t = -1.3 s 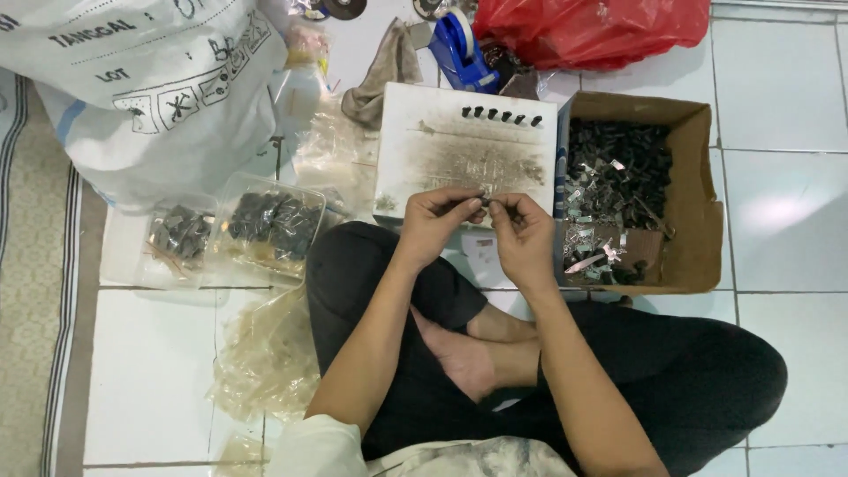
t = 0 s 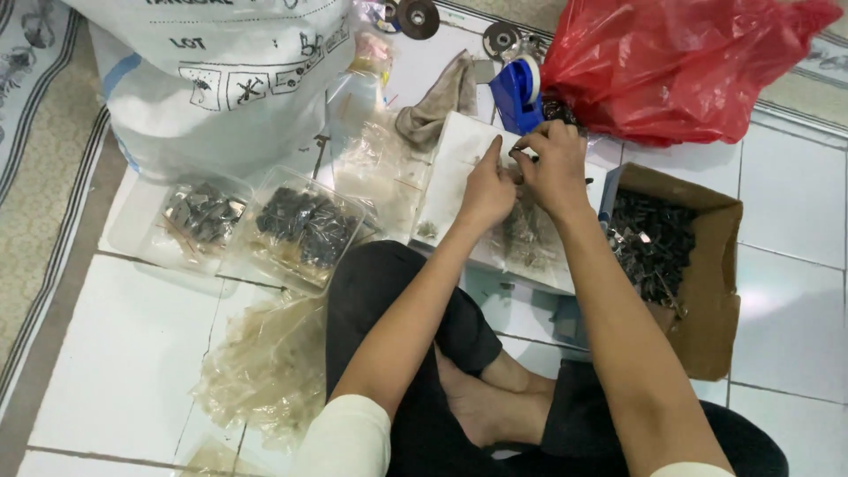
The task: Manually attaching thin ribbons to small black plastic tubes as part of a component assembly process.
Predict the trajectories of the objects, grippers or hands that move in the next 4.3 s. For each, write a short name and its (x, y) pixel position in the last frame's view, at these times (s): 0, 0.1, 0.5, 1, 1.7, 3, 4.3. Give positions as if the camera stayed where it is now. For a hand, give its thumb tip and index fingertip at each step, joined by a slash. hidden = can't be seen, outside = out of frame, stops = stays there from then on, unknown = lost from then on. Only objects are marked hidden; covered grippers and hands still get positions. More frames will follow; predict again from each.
left hand: (503, 173)/(496, 137) (508, 179)/(506, 141) (499, 180)/(500, 149) (503, 182)/(504, 151) (628, 258)/(635, 247) (634, 232)/(636, 227) (657, 262)/(656, 252)
right hand: (516, 154)/(520, 149) (512, 154)/(516, 148) (508, 158)/(513, 152) (515, 161)/(518, 142) (639, 297)/(639, 284) (618, 261)/(616, 262) (680, 260)/(672, 265)

